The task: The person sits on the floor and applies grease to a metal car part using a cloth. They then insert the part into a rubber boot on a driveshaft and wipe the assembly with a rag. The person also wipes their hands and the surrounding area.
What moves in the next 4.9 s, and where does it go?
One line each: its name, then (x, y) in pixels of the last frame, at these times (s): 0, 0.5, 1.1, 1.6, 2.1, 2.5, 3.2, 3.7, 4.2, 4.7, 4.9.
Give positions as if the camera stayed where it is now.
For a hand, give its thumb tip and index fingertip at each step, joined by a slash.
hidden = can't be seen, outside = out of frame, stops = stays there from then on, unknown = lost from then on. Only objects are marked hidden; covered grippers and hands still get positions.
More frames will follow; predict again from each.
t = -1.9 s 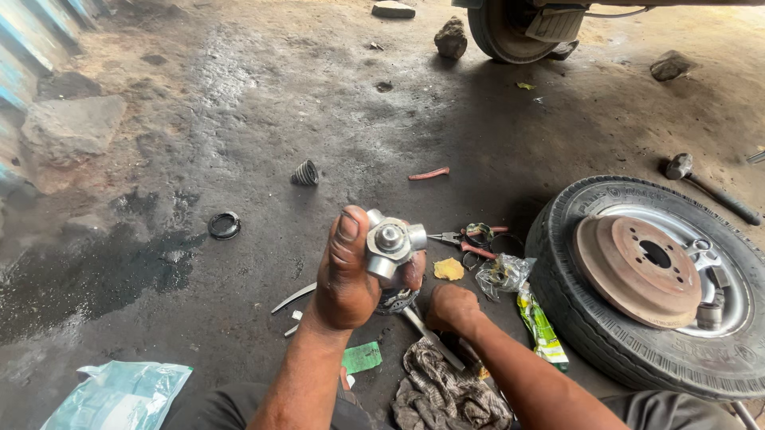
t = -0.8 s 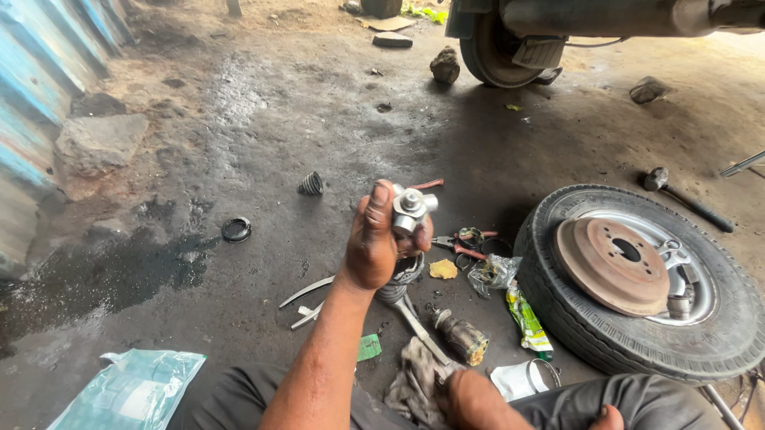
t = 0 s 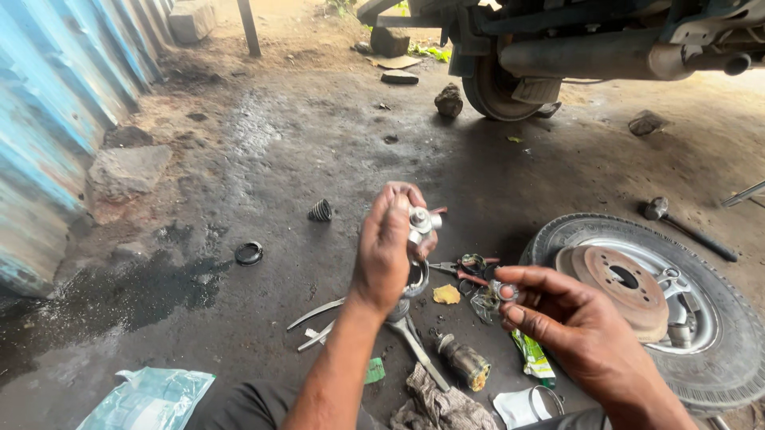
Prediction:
driveshaft with tripod joint and rubber boots: (420, 226) (424, 227) (414, 210) (411, 211) (390, 187) (408, 187) (410, 190) (400, 200) (428, 198) (434, 192) (435, 192)
red-handled circlip pliers: (464, 271) (464, 271) (464, 271) (464, 271) (454, 266) (459, 262) (495, 198) (594, 287) (575, 167) (523, 108) (522, 109)
small metal circlip: (497, 293) (461, 228) (430, 206) (412, 205) (385, 181) (408, 183) hidden hidden hidden (436, 184) (440, 186)
left hand: (399, 196)/(420, 209) (387, 208)/(434, 209) (424, 212)/(436, 204) (399, 201)/(420, 193) (368, 177)/(389, 180) (404, 192)/(405, 179) (403, 188)/(409, 178) (384, 192)/(395, 186) (424, 200)/(428, 184) (434, 189)/(430, 175) (436, 191)/(434, 178)
right hand: (514, 312)/(500, 280) (470, 239)/(465, 232) (438, 210)/(441, 218) (437, 203)/(444, 207) (459, 275)/(477, 246) (462, 279)/(471, 279) (527, 208)/(521, 201) (576, 285)/(579, 275) (698, 98)/(655, 60) (645, 46)/outside (643, 49)/outside

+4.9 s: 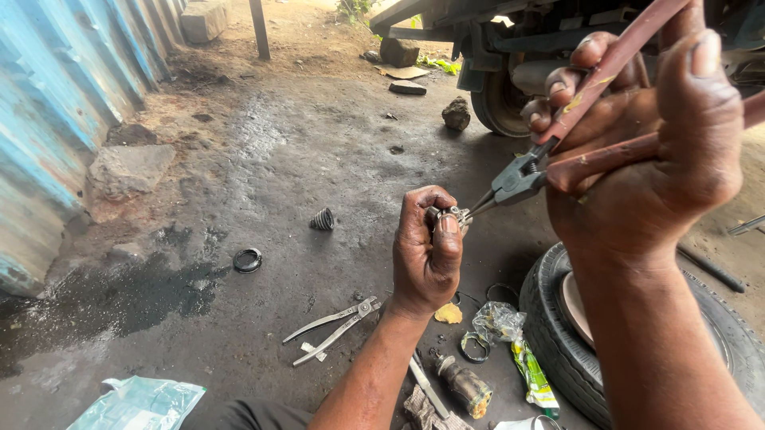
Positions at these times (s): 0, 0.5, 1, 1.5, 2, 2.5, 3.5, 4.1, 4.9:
driveshaft with tripod joint and rubber boots: (451, 220) (451, 222) (454, 222) (458, 213) (458, 210) (459, 212) (413, 206) (405, 185) (403, 189)
red-handled circlip pliers: (559, 155) (553, 154) (551, 155) (535, 155) (513, 148) (504, 131) hidden (533, 394) (533, 394)
dirty grey rag: (430, 413) (430, 413) (430, 413) (430, 413) (430, 413) (430, 413) (430, 413) outside (419, 425)
left hand: (452, 219)/(450, 205) (454, 223)/(452, 207) (459, 225)/(455, 209) (452, 208)/(465, 198) (445, 202)/(469, 198) (441, 204)/(470, 192) (394, 191)/(423, 185) (388, 174)/(410, 171) (384, 181)/(407, 180)
right hand: (686, 104)/(658, 16) (680, 99)/(648, 15) (666, 87)/(640, 16) (620, 85)/(626, 10) (586, 76)/(591, 0) (593, 32)/outside (496, 344)/(498, 275) outside (551, 319)/(554, 311)

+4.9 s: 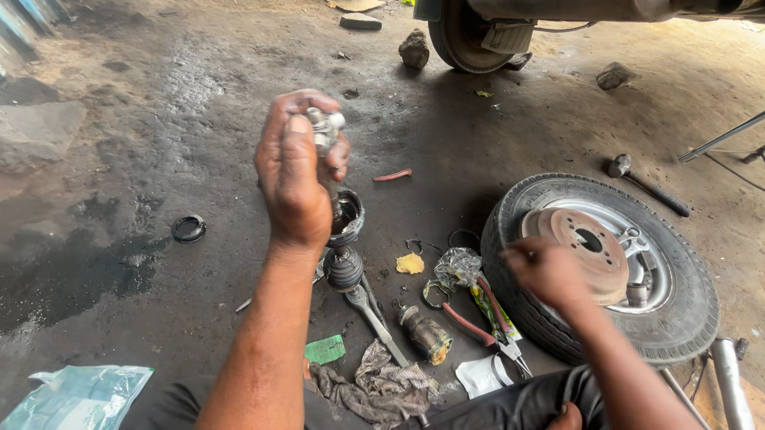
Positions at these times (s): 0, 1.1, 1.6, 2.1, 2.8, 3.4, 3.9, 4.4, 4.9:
driveshaft with tripod joint and rubber boots: (324, 129) (329, 137) (330, 144) (346, 149) (362, 164) (357, 166) (363, 173) (348, 162) (354, 151)
clear plastic bag: (458, 268) (454, 262) (451, 264) (451, 264) (451, 264) (451, 264) (451, 264) (451, 264) (445, 258)
greasy roller bearing: hidden hidden (480, 249) (458, 172) (388, 154) (379, 154) (382, 166) (366, 154) (371, 143)
left hand: (298, 119)/(328, 117) (303, 130)/(336, 124) (304, 137)/(332, 124) (329, 143)/(355, 134) (345, 156)/(372, 116) (339, 158)/(371, 124) (344, 164)/(382, 137) (330, 151)/(373, 137) (337, 142)/(377, 134)
right hand: (509, 258)/(512, 250) (463, 263)/(463, 255) (477, 251)/(475, 237) (481, 182)/(481, 139) (400, 172)/(405, 122) (392, 177)/(389, 160) (393, 183)/(385, 154) (436, 235)/(433, 233) (446, 267)/(449, 257)

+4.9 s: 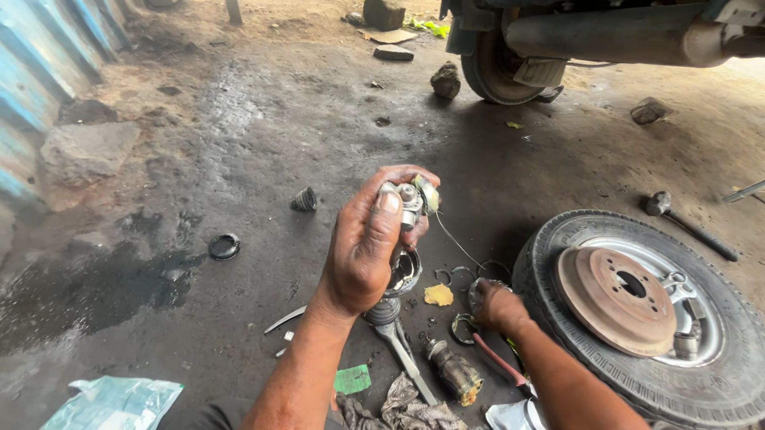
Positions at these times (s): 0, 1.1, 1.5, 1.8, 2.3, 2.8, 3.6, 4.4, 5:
driveshaft with tripod joint and rubber boots: (409, 202) (402, 185) (423, 189) (425, 178) (386, 185) (349, 190) (318, 198) (327, 189) (323, 191)
clear plastic bag: (480, 296) (486, 329) (486, 329) (486, 329) (486, 329) (477, 308) (482, 312) (481, 262) (498, 230)
greasy roller bearing: (427, 195) (420, 176) (445, 166) (442, 154) (404, 176) (369, 193) (336, 200) stops
greasy roller bearing: hidden (502, 257) (425, 189) (428, 182) (383, 198) (337, 201) (305, 212) (310, 197) (306, 201)
left hand: (394, 194)/(431, 184) (390, 172)/(427, 153) (411, 173)/(458, 152) (407, 152)/(448, 137) (383, 212)/(388, 144) (299, 188)/(379, 192) (366, 194)/(301, 187) (357, 199)/(325, 172) (351, 201)/(318, 170)
right hand: (478, 304)/(482, 293) (502, 269)/(506, 258) (429, 218)/(430, 186) (430, 193)/(438, 173) (485, 223)/(490, 175) (484, 311)/(479, 303) (486, 325)/(488, 309) (513, 256)/(505, 237) (518, 250)/(512, 239)

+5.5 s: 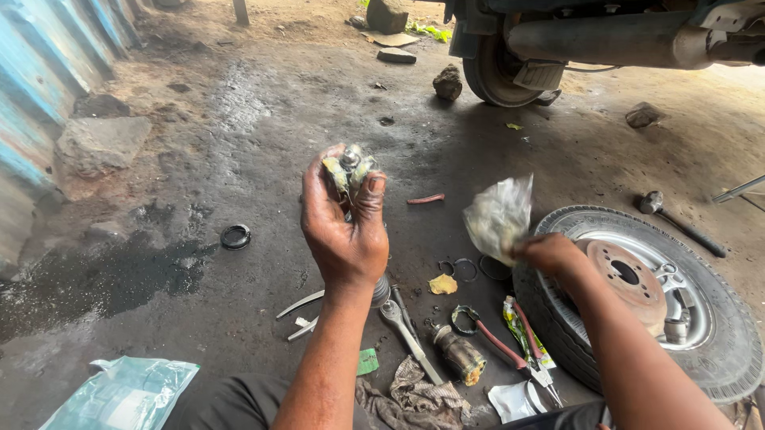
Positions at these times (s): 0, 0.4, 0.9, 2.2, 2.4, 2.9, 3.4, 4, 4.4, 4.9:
driveshaft with tripod joint and rubber boots: (351, 165) (373, 164) (411, 170) (405, 170) (422, 186) (393, 147) (405, 166) (394, 176) (415, 219) (349, 222)
cylindrical metal joint housing: (459, 355) (459, 355) (459, 355) (459, 355) (459, 355) (459, 355) (461, 342) (456, 297) (504, 213) (415, 222)
clear plastic bag: (500, 219) (506, 205) (518, 360) stops
greasy roller bearing: (362, 173) (381, 175) (418, 182) (408, 184) (425, 202) (395, 156) (408, 178) (398, 188) (415, 234) (352, 236)
greasy roller bearing: (336, 174) (357, 164) (394, 167) (388, 165) (404, 183) (374, 142) (387, 162) (375, 171) (398, 210) (331, 213)
greasy roller bearing: hidden hidden (471, 156) (420, 151) (436, 176) (404, 134) (417, 153) (407, 163) (425, 203) (363, 207)
left hand: (379, 175)/(347, 147) (384, 180)/(377, 147) (417, 189)/(413, 141) (405, 192)/(398, 135) (423, 214)/(416, 147) (392, 164)/(384, 112) (417, 194)/(395, 130) (446, 203)/(397, 141) (468, 271)/(437, 188) (418, 241)/(405, 205)
right hand: (508, 252)/(517, 250) (547, 211)/(545, 209) (480, 168)/(478, 139) (444, 187)/(433, 159) (449, 183)/(437, 164) (456, 278)/(448, 243) (443, 324)/(443, 331) (465, 306)/(448, 277) (485, 241)/(501, 177) (470, 278)/(436, 267)

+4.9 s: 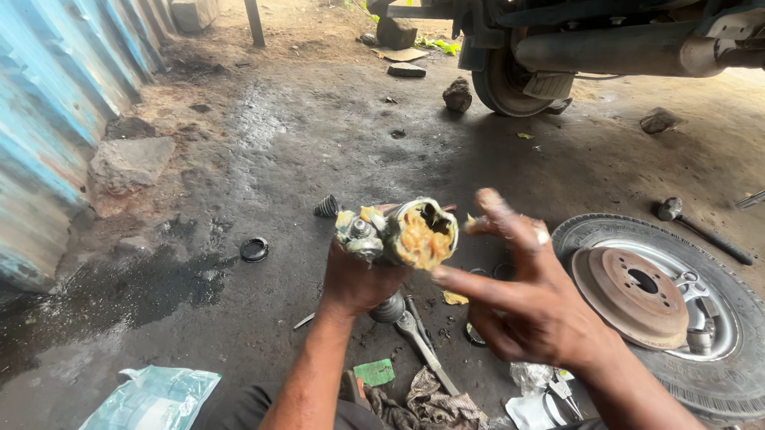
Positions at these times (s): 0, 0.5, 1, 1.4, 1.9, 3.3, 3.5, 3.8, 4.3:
driveshaft with tripod joint and rubber boots: (361, 234) (352, 234) (347, 238) (346, 238) (354, 226) (369, 235) (374, 234) (379, 238) (375, 215)
cylindrical metal joint housing: (423, 234) (411, 238) (400, 244) (398, 247) (403, 228) (431, 245) (435, 248) (438, 249) (433, 218)
greasy roller bearing: (365, 247) (357, 248) (350, 252) (349, 251) (357, 238) (374, 248) (379, 247) (383, 251) (380, 227)
greasy roller bearing: (344, 226) (338, 226) (332, 230) (330, 230) (338, 218) (352, 228) (357, 227) (363, 230) (358, 208)
greasy roller bearing: (374, 220) (367, 221) (362, 225) (361, 226) (365, 212) (381, 221) (386, 220) (392, 224) (386, 200)
left hand: (427, 252)/(415, 217) (413, 256)/(408, 224) (414, 275)/(409, 241) (411, 280)/(406, 239) (405, 274)/(400, 231) (422, 250)/(415, 229) (420, 252)/(414, 227) (426, 259)/(420, 231) (425, 233)/(413, 218)
right hand: (478, 288)/(444, 276) (485, 274)/(442, 249) (446, 274)/(384, 258) (485, 252)/(445, 220) (407, 314)/(380, 249) (437, 298)/(432, 257) (435, 298)/(440, 264) (454, 302)/(465, 265) (419, 314)/(468, 233)

